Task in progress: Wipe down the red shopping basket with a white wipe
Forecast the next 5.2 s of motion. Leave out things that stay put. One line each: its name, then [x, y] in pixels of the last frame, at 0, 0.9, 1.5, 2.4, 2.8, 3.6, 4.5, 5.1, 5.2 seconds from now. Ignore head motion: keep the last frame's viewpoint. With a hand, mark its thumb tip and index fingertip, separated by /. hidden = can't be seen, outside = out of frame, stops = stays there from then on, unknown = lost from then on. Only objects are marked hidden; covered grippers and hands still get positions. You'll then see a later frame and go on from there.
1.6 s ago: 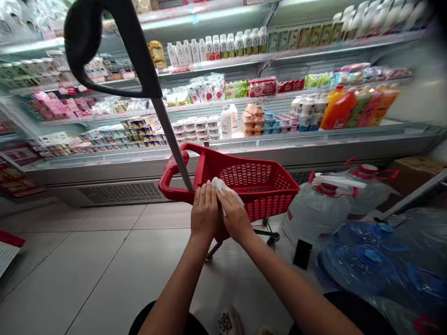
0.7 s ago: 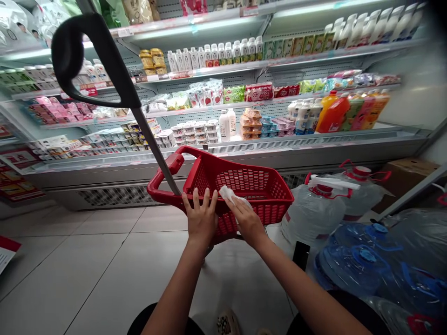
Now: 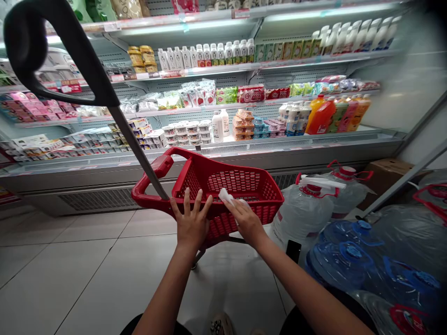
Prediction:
red wheeled shopping basket: [215, 195] [207, 194] [198, 202] [195, 205] [196, 203] [199, 202] [188, 218] [208, 208] [212, 205]
white wipe: [229, 198] [256, 197] [249, 212] [237, 234] [240, 219] [240, 225] [216, 266] [217, 245] [224, 222]
left hand: [206, 217]/[212, 197] [211, 216]/[215, 197] [228, 226]/[233, 209] [221, 218]/[207, 202] [208, 223]/[192, 208] [217, 228]/[203, 208] [182, 249]/[169, 225] [183, 229]/[180, 209] [186, 225]/[181, 206]
right hand: [241, 218]/[224, 201] [275, 218]/[260, 199] [276, 228]/[254, 213] [263, 247]/[239, 232] [263, 223]/[243, 213] [263, 228]/[243, 221] [229, 261]/[220, 262] [236, 239]/[219, 238] [239, 223]/[224, 219]

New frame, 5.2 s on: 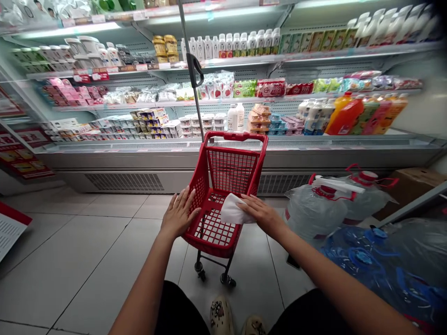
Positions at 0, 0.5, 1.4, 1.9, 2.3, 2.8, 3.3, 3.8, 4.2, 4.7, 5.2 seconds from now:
white wipe: [235, 209] [237, 211] [278, 158] [251, 185] [261, 173] [241, 190] [245, 194] [263, 176] [266, 172] [275, 163] [275, 164]
left hand: [198, 208]/[195, 191] [234, 220]/[220, 197] [204, 218]/[197, 198] [211, 216]/[203, 197] [212, 217]/[206, 198] [213, 217]/[204, 195] [211, 223]/[230, 210] [249, 212]/[243, 188] [249, 208]/[252, 189] [249, 210]/[253, 189] [250, 213]/[252, 189]
right hand: [249, 212]/[235, 207] [227, 224]/[215, 213] [293, 170]/[286, 150] [258, 197]/[243, 186] [281, 183]/[262, 176] [256, 203]/[239, 196] [253, 210]/[237, 198] [275, 194]/[258, 179] [279, 194]/[262, 176] [289, 183]/[271, 167] [289, 184]/[271, 169]

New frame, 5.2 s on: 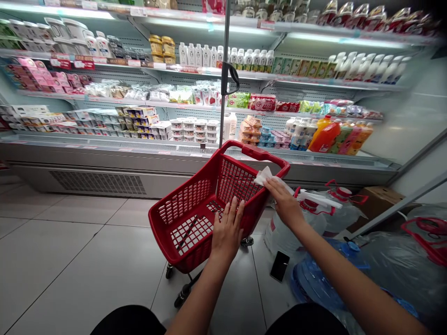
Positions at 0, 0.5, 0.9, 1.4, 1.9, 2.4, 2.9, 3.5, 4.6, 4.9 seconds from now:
red wheeled shopping basket: [213, 205] [213, 206] [215, 203] [220, 195] [221, 193] [222, 194] [222, 194] [215, 199] [220, 197] [221, 195]
white wipe: [267, 178] [258, 183] [236, 201] [240, 191] [245, 187] [238, 192] [207, 225] [231, 205] [240, 232] [256, 220]
left hand: [240, 227]/[243, 202] [229, 242]/[231, 216] [220, 239]/[224, 215] [219, 233]/[221, 209] [211, 235]/[214, 212] [203, 236]/[202, 213] [197, 236]/[196, 216] [206, 250]/[202, 228] [234, 239]/[231, 215] [223, 239]/[222, 212]
right hand: [279, 199]/[262, 182] [276, 202]/[259, 187] [251, 220]/[235, 210] [247, 212]/[234, 194] [257, 206]/[242, 191] [253, 210]/[236, 197] [216, 246]/[197, 236] [243, 227]/[225, 210] [247, 260]/[232, 239] [274, 254]/[258, 228]

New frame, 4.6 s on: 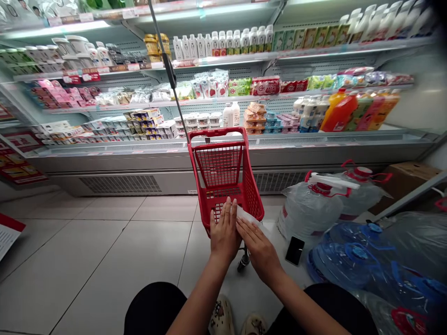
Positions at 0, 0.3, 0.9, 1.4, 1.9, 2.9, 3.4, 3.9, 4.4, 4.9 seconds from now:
white wipe: [246, 217] [262, 205] [241, 217] [267, 196] [250, 202] [274, 193] [240, 188] [244, 186] [242, 188] [220, 185]
left hand: [241, 224]/[236, 202] [231, 225]/[228, 200] [235, 227]/[232, 206] [234, 223]/[234, 202] [247, 226]/[241, 201] [228, 207]/[231, 188] [232, 208]/[233, 186] [218, 201]/[220, 184] [212, 206]/[217, 183] [217, 204]/[218, 182]
right hand: [255, 242]/[238, 223] [281, 235]/[263, 212] [261, 245]/[240, 227] [279, 221]/[267, 200] [261, 229]/[247, 206] [288, 223]/[276, 199] [249, 213]/[234, 191] [251, 209]/[238, 188] [258, 212]/[242, 191] [228, 210]/[212, 189]

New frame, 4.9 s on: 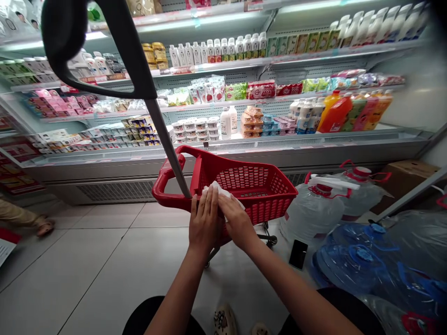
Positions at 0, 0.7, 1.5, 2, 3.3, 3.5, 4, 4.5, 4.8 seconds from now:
red wheeled shopping basket: [230, 194] [228, 192] [221, 194] [220, 194] [223, 200] [221, 200] [217, 202] [209, 196] [209, 194]
white wipe: [219, 191] [228, 193] [242, 200] [263, 208] [256, 234] [257, 238] [236, 241] [194, 229] [224, 190]
left hand: [217, 211]/[218, 188] [216, 212]/[219, 193] [228, 220]/[233, 198] [228, 220]/[228, 200] [241, 239]/[234, 216] [231, 241]/[230, 217] [195, 225]/[189, 205] [177, 216]/[172, 203] [177, 212]/[175, 199]
right hand: [228, 216]/[211, 195] [235, 213]/[219, 194] [247, 215]/[233, 199] [287, 230]/[266, 210] [271, 255]/[253, 245] [276, 248]/[258, 240] [252, 254]/[235, 252] [206, 242]/[190, 241] [240, 196]/[224, 192]

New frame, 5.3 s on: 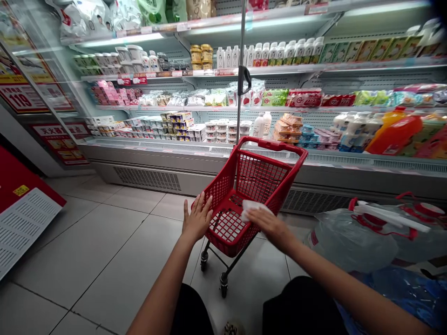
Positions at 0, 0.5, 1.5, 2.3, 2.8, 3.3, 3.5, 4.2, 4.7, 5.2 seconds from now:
red wheeled shopping basket: [247, 196] [248, 194] [241, 196] [240, 201] [240, 200] [252, 199] [261, 198] [288, 197] [303, 202] [326, 203]
white wipe: [253, 210] [263, 191] [279, 179] [287, 177] [285, 179] [293, 190] [299, 188] [329, 193] [332, 227] [373, 218]
left hand: [209, 210]/[211, 196] [248, 223]/[242, 202] [235, 222]/[234, 202] [244, 231]/[240, 208] [248, 234]/[244, 210] [270, 237]/[264, 208] [289, 244]/[280, 211] [324, 261]/[341, 230] [401, 314]/[416, 265] [322, 268]/[334, 231]
right hand: [262, 222]/[246, 214] [275, 204]/[260, 197] [296, 193]/[279, 184] [297, 197]/[281, 184] [303, 198]/[284, 185] [309, 212]/[290, 196] [316, 216]/[300, 195] [341, 216]/[322, 195] [347, 261]/[337, 233] [396, 252]/[371, 225]

